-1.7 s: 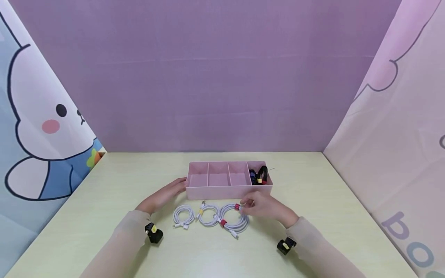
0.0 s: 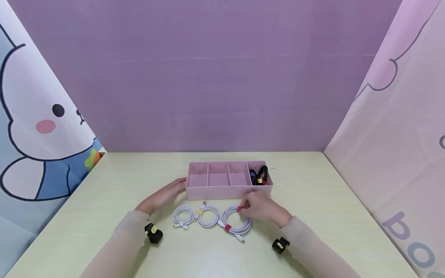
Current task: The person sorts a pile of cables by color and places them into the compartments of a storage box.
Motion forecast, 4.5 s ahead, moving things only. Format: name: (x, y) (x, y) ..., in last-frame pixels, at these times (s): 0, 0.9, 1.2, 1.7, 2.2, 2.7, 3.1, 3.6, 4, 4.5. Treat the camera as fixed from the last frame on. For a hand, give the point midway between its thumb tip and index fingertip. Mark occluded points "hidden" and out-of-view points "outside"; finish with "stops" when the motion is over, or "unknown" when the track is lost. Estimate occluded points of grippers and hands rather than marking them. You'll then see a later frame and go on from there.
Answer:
coiled white cable with red ties: (237, 222) (236, 220) (237, 219) (238, 216) (237, 210) (236, 206) (235, 199) (234, 194) (232, 190) (230, 186)
right hand: (239, 213) (240, 211) (241, 210) (242, 207) (243, 202) (243, 197) (242, 191) (242, 187) (242, 184) (239, 180)

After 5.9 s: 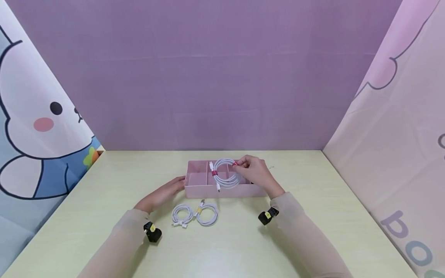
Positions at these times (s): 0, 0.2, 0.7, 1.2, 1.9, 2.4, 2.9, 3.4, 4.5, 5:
right hand: (234, 168) (234, 168) (232, 166) (231, 165) (230, 163) (229, 161) (227, 162) (225, 161) (224, 168) (224, 170)

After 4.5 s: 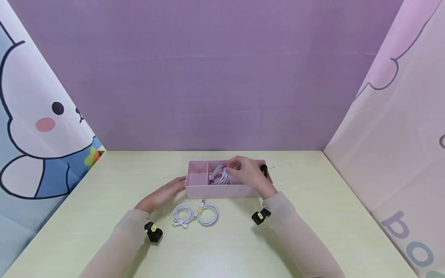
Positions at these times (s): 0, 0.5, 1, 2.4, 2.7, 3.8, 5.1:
right hand: (225, 168) (225, 170) (222, 177) (222, 193) (222, 195) (216, 210) (215, 216)

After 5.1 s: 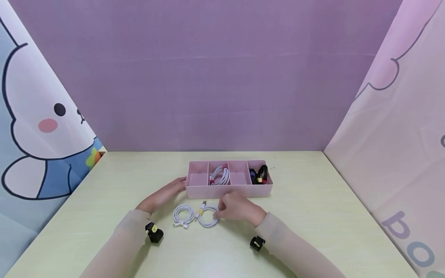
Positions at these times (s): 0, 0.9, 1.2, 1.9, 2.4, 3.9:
coiled white cable with yellow tie: (209, 216) (210, 220) (212, 224) (213, 222) (214, 221) (215, 209)
right hand: (216, 216) (217, 218) (218, 220) (216, 215) (216, 213) (216, 201)

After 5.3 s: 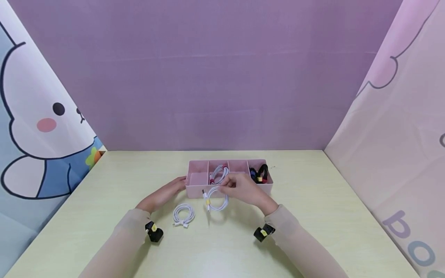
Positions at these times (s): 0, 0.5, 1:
coiled white cable with yellow tie: (217, 198) (218, 194) (219, 189)

